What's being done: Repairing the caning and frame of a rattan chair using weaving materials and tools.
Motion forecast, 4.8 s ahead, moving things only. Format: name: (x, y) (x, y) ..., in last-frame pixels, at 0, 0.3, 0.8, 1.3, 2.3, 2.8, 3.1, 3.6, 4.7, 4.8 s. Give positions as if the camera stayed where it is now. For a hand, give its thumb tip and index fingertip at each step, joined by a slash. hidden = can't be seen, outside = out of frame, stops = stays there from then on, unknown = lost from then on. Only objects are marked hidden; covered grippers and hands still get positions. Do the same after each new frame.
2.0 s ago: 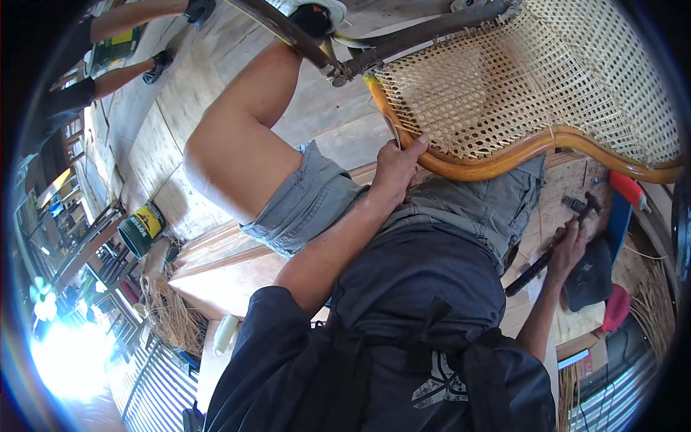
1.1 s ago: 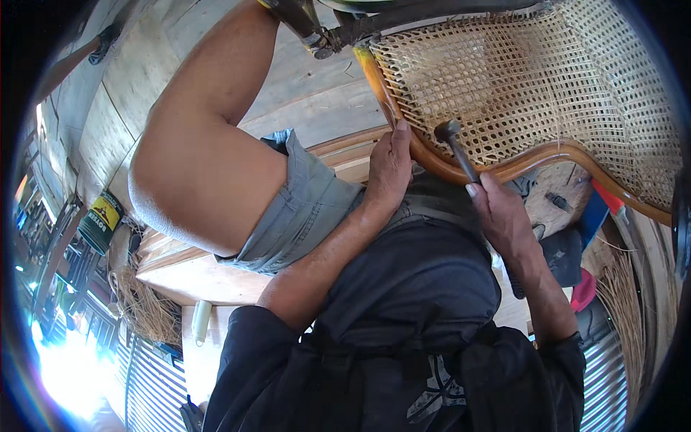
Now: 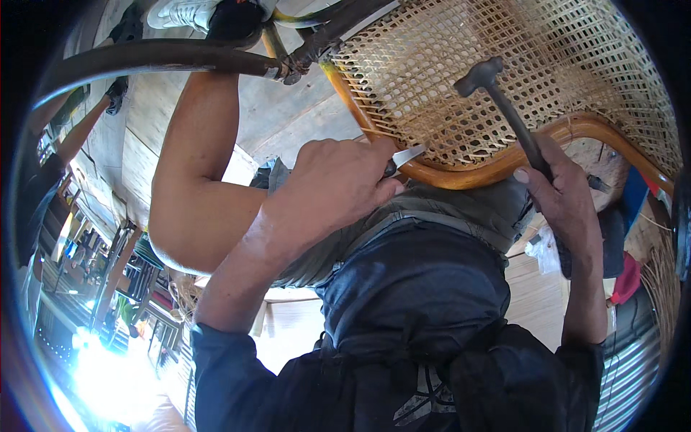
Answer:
dark metal hammer: (524, 135) (514, 141) (491, 135) (490, 136) (473, 162) (446, 212) (442, 238) (476, 241) (550, 251) (537, 249)
small knife: (397, 161) (405, 151) (406, 153) (415, 155) (416, 155) hidden hidden hidden hidden hidden
left hand: (395, 178)/(382, 155) (397, 166)/(378, 154) (402, 170)/(375, 165) (412, 173)/(388, 168) (407, 169)/(380, 169) (308, 76)/(303, 76) (294, 71)/(296, 66) (313, 58)/(296, 55) (409, 86)/(393, 77) (475, 130)/(458, 119)
right hand: (520, 167)/(523, 151) (519, 160)/(521, 153) (510, 140)/(521, 144) (512, 137)/(523, 142) (503, 159)/(514, 153) (500, 195)/(504, 166) (499, 199)/(505, 176) (507, 211)/(516, 203) (547, 224)/(545, 226) (534, 225)/(534, 227)

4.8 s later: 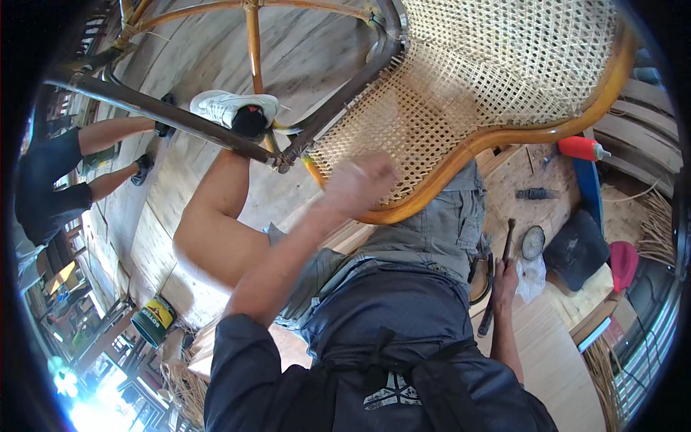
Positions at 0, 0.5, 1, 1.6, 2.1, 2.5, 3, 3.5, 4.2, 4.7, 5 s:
dark metal hammer: (502, 270) (487, 275) stops
small knife: hidden (444, 224) (462, 213) (334, 158) (319, 122) (310, 133) (309, 128) (319, 121) (403, 169) (479, 222) (442, 196)
thin cane strand: hidden hidden (542, 260) (439, 164) (435, 125) (434, 134) (447, 105) (436, 107) (575, 171) (496, 232) (551, 251)
left hand: (393, 173)/(383, 172) (432, 228)/(428, 224) (454, 220)/(460, 206) (344, 166)/(332, 169) (324, 129)/(315, 134) (315, 137)/(308, 141) (315, 132)/(311, 135) (321, 125)/(317, 127) (346, 139)/(347, 144) (468, 225)/(463, 219) (437, 207)/(428, 194)
right hand: (500, 259)/(503, 263) (494, 186)/(494, 181) (467, 217)/(463, 209) (509, 168)/(513, 171) (532, 138)/(536, 139) (540, 147)/(541, 148) (566, 112)/(567, 112) (570, 112)/(572, 113) (601, 191)/(601, 188) (503, 225)/(501, 211) (502, 219)/(501, 215)

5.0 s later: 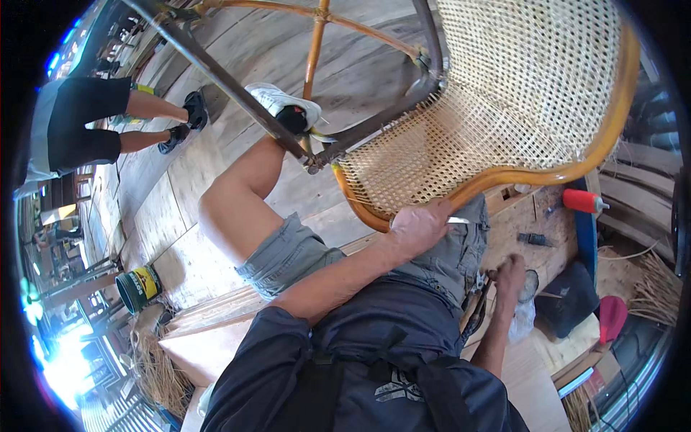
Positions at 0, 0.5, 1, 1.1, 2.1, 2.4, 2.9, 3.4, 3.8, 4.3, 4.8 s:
dark metal hammer: (478, 310) (478, 310) (478, 310) (478, 310) (478, 310) (478, 310) (490, 292) (495, 312) (501, 304) (498, 306) (495, 307)
small knife: (455, 220) (449, 221) (420, 232) (414, 230) (393, 220) (396, 224) (389, 225) (403, 226) (406, 221) (406, 223) (391, 226)
rattan chair with woven cane: (473, 117) (476, 116) (476, 113) (475, 109) (477, 121) (464, 124) (455, 124) (462, 119) (468, 116) (474, 117) (453, 125)
left hand: (448, 229)/(442, 216) (437, 229)/(435, 212) (409, 227)/(424, 206) (403, 225)/(418, 202) (394, 226)/(380, 205) (393, 225)/(378, 209) (391, 228)/(378, 206) (392, 231)/(392, 202) (397, 231)/(395, 200) (399, 233)/(395, 203) (386, 232)/(387, 199)
right hand: (504, 259)/(504, 256) (533, 262)/(530, 266) (616, 97)/(617, 94) (608, 97)/(609, 95) (605, 107)/(606, 99) (601, 223)/(595, 222) (489, 295)/(499, 290) (505, 295)/(513, 289) (525, 263)/(528, 260) (496, 193)/(495, 185) (545, 274)/(541, 276)

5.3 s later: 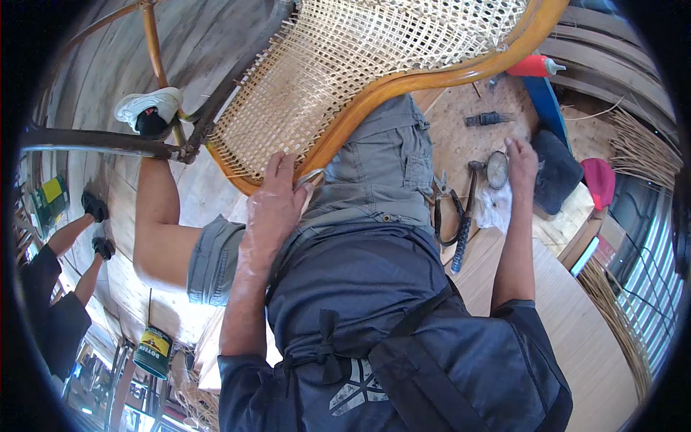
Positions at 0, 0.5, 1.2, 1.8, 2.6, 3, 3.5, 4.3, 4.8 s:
small knife: (306, 179) (297, 176) (231, 165) (221, 120) hidden hidden hidden hidden hidden
rattan chair with woven cane: (333, 38) (329, 22) (311, 16) stops
thin cane binding strand: hidden hidden hidden (247, 99) (257, 88) (259, 83) (260, 77) (257, 81) (254, 84)
left hand: (305, 185)/(290, 154) (303, 182)/(300, 179) (236, 168)/(243, 177) (224, 118)/(226, 133) (222, 116)/(226, 117) (229, 102)/(228, 104) (235, 97)/(237, 94) (233, 108)/(239, 101) (235, 108)/(241, 114)
right hand: (507, 142)/(507, 143) (312, 170)/(289, 149) (309, 27)/(315, 27) (270, 87)/(273, 85) (269, 77)/(273, 76) (273, 74)/(276, 73) (271, 73)/(273, 73) (268, 81)/(269, 80) (265, 81)/(266, 79)

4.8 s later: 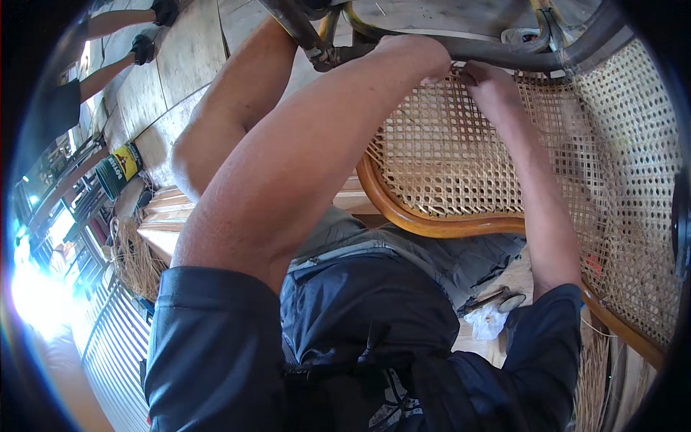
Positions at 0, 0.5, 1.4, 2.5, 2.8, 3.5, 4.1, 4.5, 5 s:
small knife: hidden (425, 70) (443, 59) (443, 61) (435, 67) (408, 59) (405, 54) (394, 49) (393, 47)
thin cane binding strand: (456, 68) (436, 64) (457, 67) (543, 48) (556, 59) (521, 52) (535, 57) stops
left hand: (420, 69)/(414, 75) (406, 82)/(400, 78) (430, 73)/(426, 67) (428, 78)/(421, 79) (424, 87)/(417, 89) (397, 71)/(385, 70) (401, 69)/(389, 72) (386, 68)/(381, 70) (385, 65)/(378, 67)
right hand: (465, 76)/(466, 73) (462, 73)/(453, 66) (473, 66)/(466, 63) (461, 40)/(461, 44) (470, 53)/(474, 47) (433, 65)/(433, 65) (443, 60)/(441, 58) (422, 54)/(419, 50) (422, 54)/(421, 50)

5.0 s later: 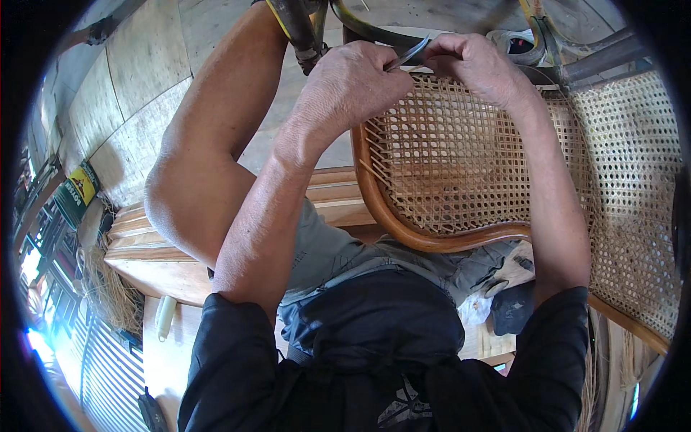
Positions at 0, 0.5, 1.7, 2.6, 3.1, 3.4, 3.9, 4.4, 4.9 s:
small knife: (406, 56) (397, 59) (399, 99) (391, 75) (414, 154) (412, 156) (391, 103) (403, 129) (406, 135)
thin cane binding strand: (536, 69) (535, 70) (533, 70) (536, 70) (513, 65) stops
left hand: (399, 77)/(384, 76) (393, 81)/(376, 82) (381, 113)/(369, 110) (375, 91)/(362, 89) (397, 165)/(387, 164) (397, 165)/(388, 163) (390, 119)/(388, 118) (395, 139)/(388, 134) (389, 146)/(377, 143)
right hand: (429, 63)/(425, 58) (417, 65)/(415, 60) (417, 71)/(416, 69) (415, 78)/(412, 75) (408, 143)/(402, 125) (401, 142)/(397, 124) (401, 127)/(395, 95) (398, 137)/(386, 110) (404, 133)/(394, 110)

